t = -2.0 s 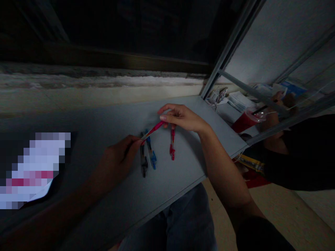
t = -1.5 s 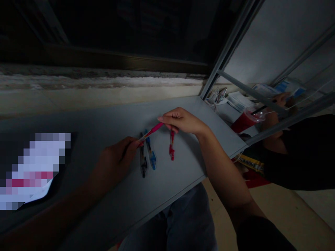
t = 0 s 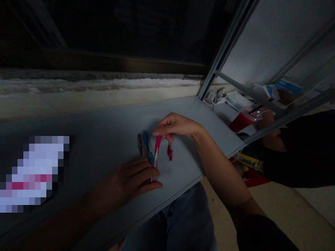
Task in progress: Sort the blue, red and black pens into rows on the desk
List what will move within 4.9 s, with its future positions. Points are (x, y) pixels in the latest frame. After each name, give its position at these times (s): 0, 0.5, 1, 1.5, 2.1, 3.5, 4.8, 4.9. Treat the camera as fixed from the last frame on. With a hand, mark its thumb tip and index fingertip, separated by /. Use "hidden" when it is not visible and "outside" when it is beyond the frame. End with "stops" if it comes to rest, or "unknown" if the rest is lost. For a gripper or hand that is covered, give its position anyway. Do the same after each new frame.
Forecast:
red pen: (156, 158) (157, 158) (157, 162) (158, 157) (166, 145) stops
blue pen: (148, 149) (148, 149) (148, 149) (148, 149) (144, 151) (144, 134) stops
left hand: (161, 184)/(157, 181) (161, 185)/(159, 184) (161, 186)/(159, 184) (163, 187)/(164, 172) (153, 162)/(147, 158) (131, 143)/(138, 138) (136, 141)/(140, 149) (137, 142)/(140, 150)
right hand: (151, 138)/(163, 138) (152, 140)/(164, 139) (152, 142)/(164, 140) (151, 133)/(165, 134) (161, 127)/(171, 131) (138, 121)/(161, 136) (153, 125)/(157, 119) (154, 126)/(157, 117)

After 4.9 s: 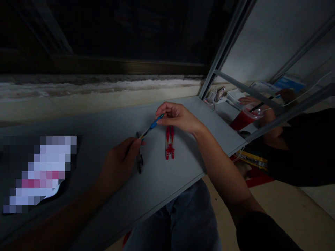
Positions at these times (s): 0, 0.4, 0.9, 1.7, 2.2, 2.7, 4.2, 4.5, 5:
blue pen: (145, 133) (152, 135) (152, 131) (147, 136) (149, 138) (147, 139) (164, 153) (165, 154) (163, 151)
left hand: (140, 141)/(143, 149) (149, 149)/(150, 157) (147, 147)/(145, 158) (146, 144)/(145, 152) (147, 145)/(146, 153) (145, 146)/(146, 153) (162, 178)/(168, 174) (163, 179)/(170, 174) (162, 173)/(168, 172)
right hand: (156, 125)/(159, 117) (160, 121)/(161, 110) (163, 109)/(163, 99) (155, 121)/(160, 122) (155, 119)/(168, 129) (154, 125)/(168, 132) (152, 138)/(167, 139) (151, 138)/(167, 139) (150, 135)/(167, 137)

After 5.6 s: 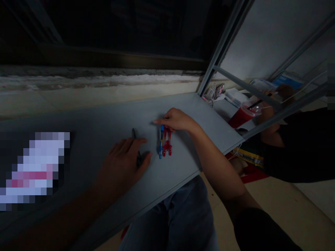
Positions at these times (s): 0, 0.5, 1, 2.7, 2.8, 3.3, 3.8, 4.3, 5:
black pen: (137, 147) (137, 143) (138, 132) (142, 129) (142, 130) (145, 133) (143, 134) (147, 126) (142, 132)
left hand: (148, 153)/(146, 144) (140, 151)/(139, 142) (134, 140)/(130, 137) (135, 135)/(141, 142) (134, 135)/(142, 141) (145, 141)/(150, 141) (142, 141)/(146, 143) (144, 138)/(146, 140) (143, 136)/(147, 140)
right hand: (153, 122)/(169, 129) (147, 123)/(164, 128) (143, 129)/(162, 133) (152, 117)/(154, 110) (151, 116)/(153, 108) unknown

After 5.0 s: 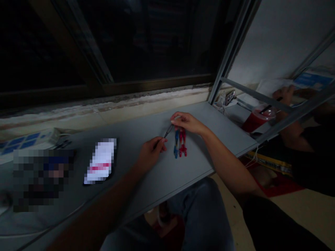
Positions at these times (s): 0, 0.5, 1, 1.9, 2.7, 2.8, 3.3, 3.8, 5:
black pen: (165, 136) (164, 137) (165, 137) (166, 144) (169, 150) (168, 150) (169, 152) (167, 151) (171, 146)
left hand: (165, 140)/(167, 143) (166, 141)/(167, 146) (166, 142)/(168, 146) (170, 154)/(169, 140) (175, 171)/(174, 163) (174, 170)/(173, 165) (173, 170)/(174, 165) (174, 171)/(174, 163) (170, 166)/(175, 162)
right hand: (170, 124)/(176, 127) (169, 128)/(175, 132) (170, 129)/(173, 131) (163, 128)/(170, 131) (165, 138)/(166, 129) (165, 138)/(166, 129) (166, 139)/(167, 129) (164, 135)/(167, 128) (171, 141)/(172, 133)

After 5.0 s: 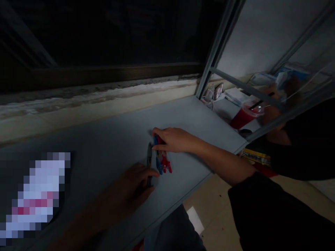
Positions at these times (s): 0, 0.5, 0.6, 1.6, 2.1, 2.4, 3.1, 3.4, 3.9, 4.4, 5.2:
red pen: (162, 155) (158, 160) (153, 166) (143, 175) stops
red pen: (166, 155) (162, 160) (155, 160) (155, 156) (153, 149) (143, 158) (136, 158) (135, 155) (139, 158) (138, 154) (137, 154)
blue pen: (158, 155) (153, 160) (148, 162) (138, 170) stops
black pen: (149, 163) (146, 165) (141, 163) (133, 176) stops
left hand: (152, 185)/(158, 178) (152, 188)/(155, 182) (151, 187)/(151, 181) (150, 182)/(149, 172) (146, 174)/(143, 157) (138, 169)/(143, 156) (132, 161)/(137, 158) (129, 159)/(133, 157) (135, 163)/(138, 159) (135, 164)/(138, 159) (135, 163)/(139, 156)
right hand: (153, 149)/(154, 138) (149, 152)/(149, 145) (148, 156)/(147, 151) (143, 151)/(149, 140) (136, 145)/(153, 143) (142, 133)/(163, 147) (146, 148)/(154, 145) (147, 150)/(151, 144) (145, 146)/(150, 142) (150, 138)/(151, 128) (145, 143)/(151, 141)

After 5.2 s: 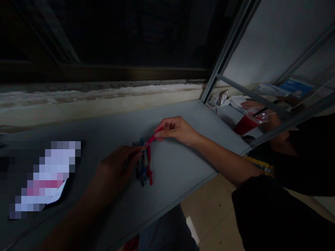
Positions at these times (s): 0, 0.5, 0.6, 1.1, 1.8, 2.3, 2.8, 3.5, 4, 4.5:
red pen: (149, 165) (149, 165) (149, 165) (149, 165) (149, 165) (149, 165) (149, 165) (149, 165) (151, 163) (144, 156)
red pen: (144, 146) (144, 146) (145, 148) (142, 147) (156, 154) (157, 158) (157, 155) (157, 156) (168, 148) (169, 151)
left hand: (141, 156)/(144, 150) (140, 155)/(144, 150) (141, 154)/(144, 150) (138, 152)/(139, 148) (157, 177)/(159, 164) (163, 185)/(160, 174) (164, 186)/(161, 173) (164, 184)/(161, 174) (157, 162)/(148, 165) (147, 160)/(143, 165)
right hand: (152, 137)/(158, 136) (154, 137)/(159, 139) (154, 137)/(159, 138) (155, 138)/(160, 137) (153, 130)/(164, 138) (151, 139)/(164, 142) (148, 150)/(160, 153) (149, 152)/(160, 155) (159, 143)/(173, 142) (151, 143)/(168, 143)

